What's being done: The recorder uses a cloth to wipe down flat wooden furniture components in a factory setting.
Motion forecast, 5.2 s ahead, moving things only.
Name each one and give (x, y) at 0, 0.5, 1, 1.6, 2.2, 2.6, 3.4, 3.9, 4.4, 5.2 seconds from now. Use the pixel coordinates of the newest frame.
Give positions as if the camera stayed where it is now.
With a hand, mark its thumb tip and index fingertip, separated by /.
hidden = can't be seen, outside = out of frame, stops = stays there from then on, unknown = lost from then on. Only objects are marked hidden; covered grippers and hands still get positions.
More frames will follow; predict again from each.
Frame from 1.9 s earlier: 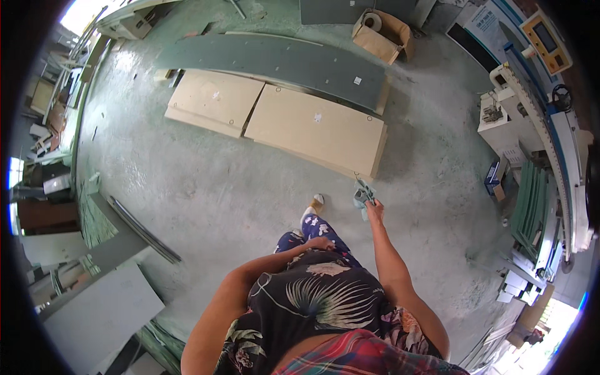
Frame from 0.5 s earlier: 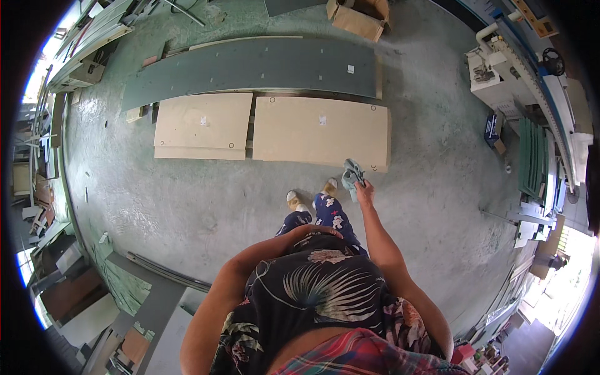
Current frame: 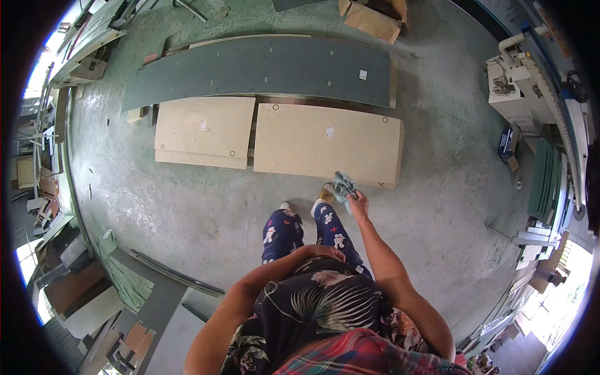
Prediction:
light blue-gray cloth: (343, 188) (315, 187) (288, 178) (293, 159) (322, 134) (290, 153) (405, 177) (380, 165) (320, 173) (403, 196)
left hand: (341, 268)/(341, 270) (312, 270)/(312, 271) (289, 229)/(290, 229) (292, 204)/(293, 200) (283, 197)/(285, 192) (283, 191)/(285, 187) (287, 182)/(291, 174) unknown
right hand: (348, 194)/(355, 191) (315, 192)/(324, 188) (295, 187)/(300, 182) (303, 167)/(304, 160) (325, 143)/(330, 137) (300, 160)/(291, 152) (401, 182)/(406, 182) (374, 173)/(381, 171) (326, 185)/(325, 176) (399, 201)/(405, 199)

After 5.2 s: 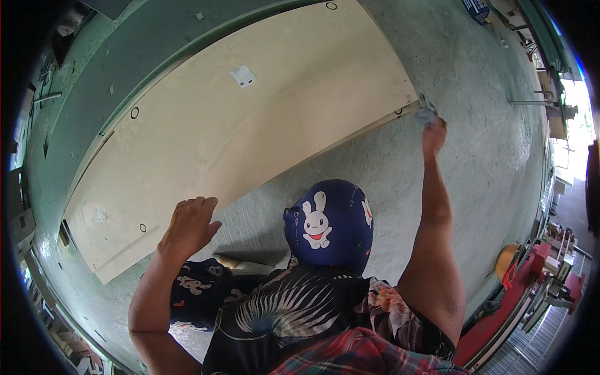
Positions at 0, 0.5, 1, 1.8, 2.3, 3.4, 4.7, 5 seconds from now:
light blue-gray cloth: (427, 112) (387, 121) (293, 111) (417, 81) (311, 56) (356, 17) (238, 19) (346, 49)
left hand: (215, 225)/(213, 204) (212, 228)/(211, 204) (219, 227)/(215, 210) (213, 224)/(207, 206) (212, 224)/(208, 202) (212, 227)/(205, 206) (211, 241)/(203, 219) (211, 240)/(204, 218)
right hand: (427, 123)/(433, 116) (378, 136)/(382, 127) (310, 141)/(306, 123) (414, 100)/(415, 95) (319, 76)/(316, 57) (360, 27)/(362, 19) (264, 27)/(259, 24) (344, 68)/(347, 57)

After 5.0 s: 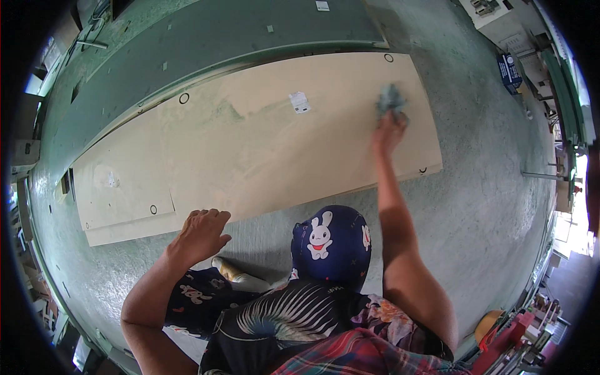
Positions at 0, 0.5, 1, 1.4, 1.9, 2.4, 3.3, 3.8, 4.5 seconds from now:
light blue-gray cloth: (390, 101) (299, 75) (466, 132) (353, 78) (419, 71) (387, 88) (312, 102) (309, 103) (287, 112)
left hand: (227, 238)/(226, 216) (224, 233)/(223, 211) (244, 219)/(242, 201) (234, 224)/(234, 202) (237, 222)/(234, 208) (231, 234)/(230, 214) (232, 232)/(230, 214) (232, 229)/(229, 213) (228, 230)/(224, 214)
right hand: (384, 118)/(389, 108) (310, 96)/(308, 78) (464, 130)/(469, 126) (347, 93)/(346, 81) (412, 82)/(417, 72) (379, 101)/(381, 87) (329, 95)/(323, 88) (319, 106)/(328, 90) (306, 107)/(307, 101)

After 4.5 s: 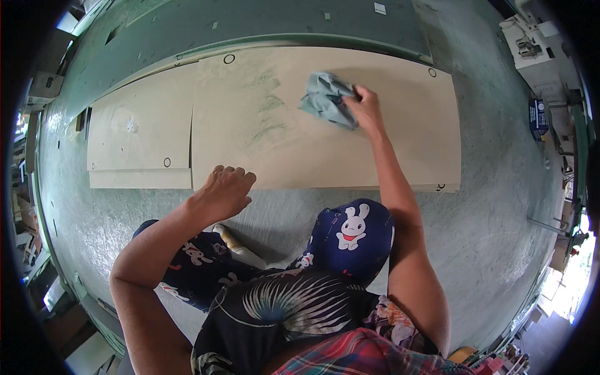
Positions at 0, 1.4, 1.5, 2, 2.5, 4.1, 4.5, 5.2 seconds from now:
light blue-gray cloth: (329, 99) (342, 91) (318, 96) (305, 98) (230, 122) (244, 80) (171, 82) (161, 100)
left hand: (245, 200)/(246, 183) (264, 193)/(270, 175) (278, 176)/(285, 159) (336, 115)/(328, 90) (239, 139)/(239, 122) (269, 98)/(269, 88) (175, 87)/(174, 77) (172, 95)/(171, 95)
right hand: (350, 99)/(351, 94) (340, 110)/(349, 100) (318, 118)/(328, 103) (376, 129)/(383, 115) (357, 109)/(354, 99) (384, 141)/(387, 130) (383, 143)/(387, 131) (379, 144)/(382, 132)

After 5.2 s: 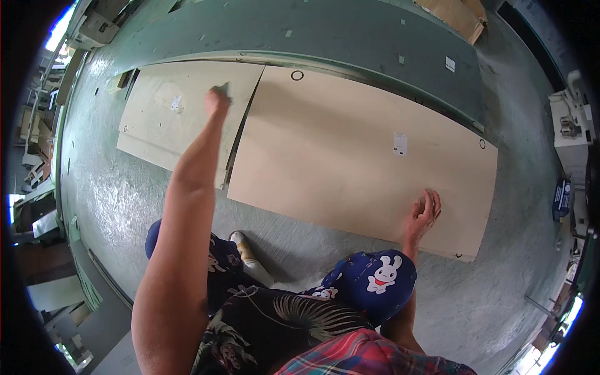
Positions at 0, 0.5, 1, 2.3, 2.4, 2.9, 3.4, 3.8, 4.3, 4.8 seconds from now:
light blue-gray cloth: (223, 92) (395, 149) (379, 154) (327, 181) (328, 182) (480, 282) (456, 230) (480, 210) (493, 164) (489, 209)
left hand: (235, 91)/(234, 90) (391, 174)/(404, 160) (348, 157)/(349, 134) (321, 139)/(329, 135) (318, 139)/(326, 134) (333, 147)/(341, 143) (322, 140)/(330, 136) (333, 144)/(341, 143) (324, 149)/(330, 148) (337, 151)/(345, 150)
right hand: (422, 204)/(429, 194) (426, 200)/(435, 193) (358, 169)/(373, 150) (339, 201)/(335, 191) (335, 203)/(330, 191) (475, 277)/(482, 275) (447, 247)/(453, 239) (477, 217)/(485, 212) (496, 164)/(503, 160) (492, 208)/(497, 204)

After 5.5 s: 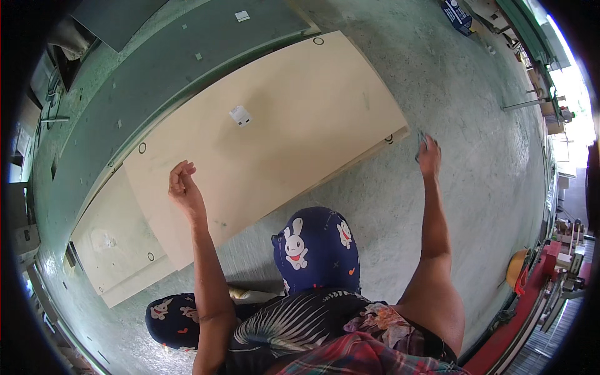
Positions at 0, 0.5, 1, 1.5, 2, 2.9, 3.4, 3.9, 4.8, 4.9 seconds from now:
light blue-gray cloth: (422, 144) (307, 96) (431, 127) (216, 207) (288, 94) (347, 94) (380, 106) (208, 181) (251, 149) (254, 149)
left hand: (183, 170)/(187, 163) (180, 179)/(184, 171) (182, 175)/(184, 168) (175, 181)/(179, 173) (173, 182)/(176, 175) (182, 179)/(186, 172) (197, 170)/(201, 162) (177, 180)/(179, 170) (234, 151)/(225, 133) (248, 156)/(237, 132)
right hand: (421, 144)/(425, 135) (318, 104)/(313, 92) (427, 125)/(432, 118) (235, 200)/(226, 198) (285, 106)/(283, 100) (351, 101)/(348, 94) (388, 104)/(389, 94) (219, 173)/(208, 170) (258, 143)/(259, 134) (257, 145)/(259, 136)

